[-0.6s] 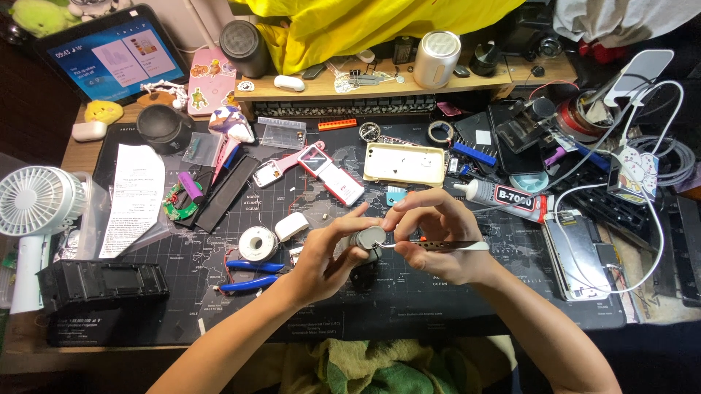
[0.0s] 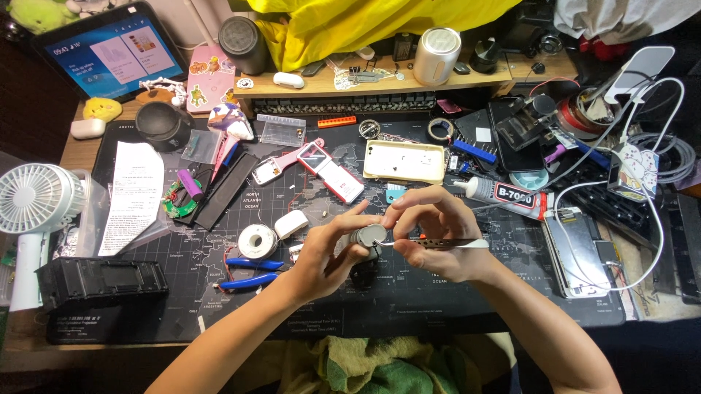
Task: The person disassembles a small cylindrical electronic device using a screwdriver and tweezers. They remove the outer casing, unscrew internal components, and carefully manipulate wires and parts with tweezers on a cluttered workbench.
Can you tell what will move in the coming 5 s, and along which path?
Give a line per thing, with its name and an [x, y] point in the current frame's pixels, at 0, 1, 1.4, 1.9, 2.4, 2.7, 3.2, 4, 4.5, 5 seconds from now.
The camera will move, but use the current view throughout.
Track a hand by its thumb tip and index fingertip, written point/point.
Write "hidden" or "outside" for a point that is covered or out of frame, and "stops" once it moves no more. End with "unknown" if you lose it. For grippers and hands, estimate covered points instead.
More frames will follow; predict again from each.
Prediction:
metal tweezers: [438, 243] [438, 244] [437, 245] [436, 245] [435, 247] [435, 246] [433, 250] [426, 277] [425, 277] [435, 268]
right hand: [395, 246]/[396, 208] [394, 252]/[394, 212] [393, 252]/[392, 211] [392, 253]/[390, 212] [389, 255]/[389, 215] [392, 251]/[389, 215] [389, 258]/[386, 220] [386, 263]/[381, 249] [389, 263]/[381, 250] [387, 256]/[381, 234]

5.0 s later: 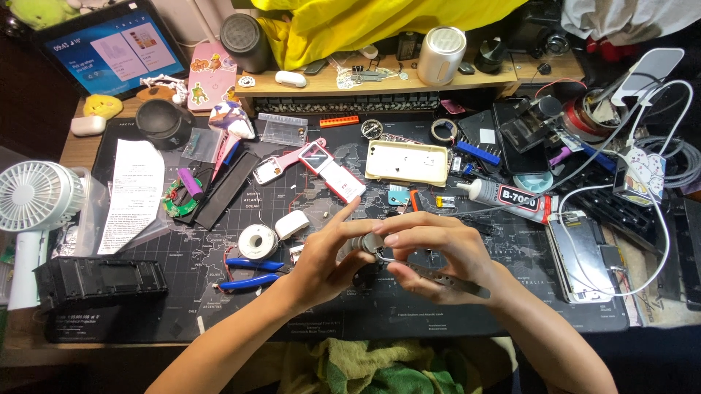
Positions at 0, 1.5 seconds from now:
metal tweezers: [440, 279] [439, 264]

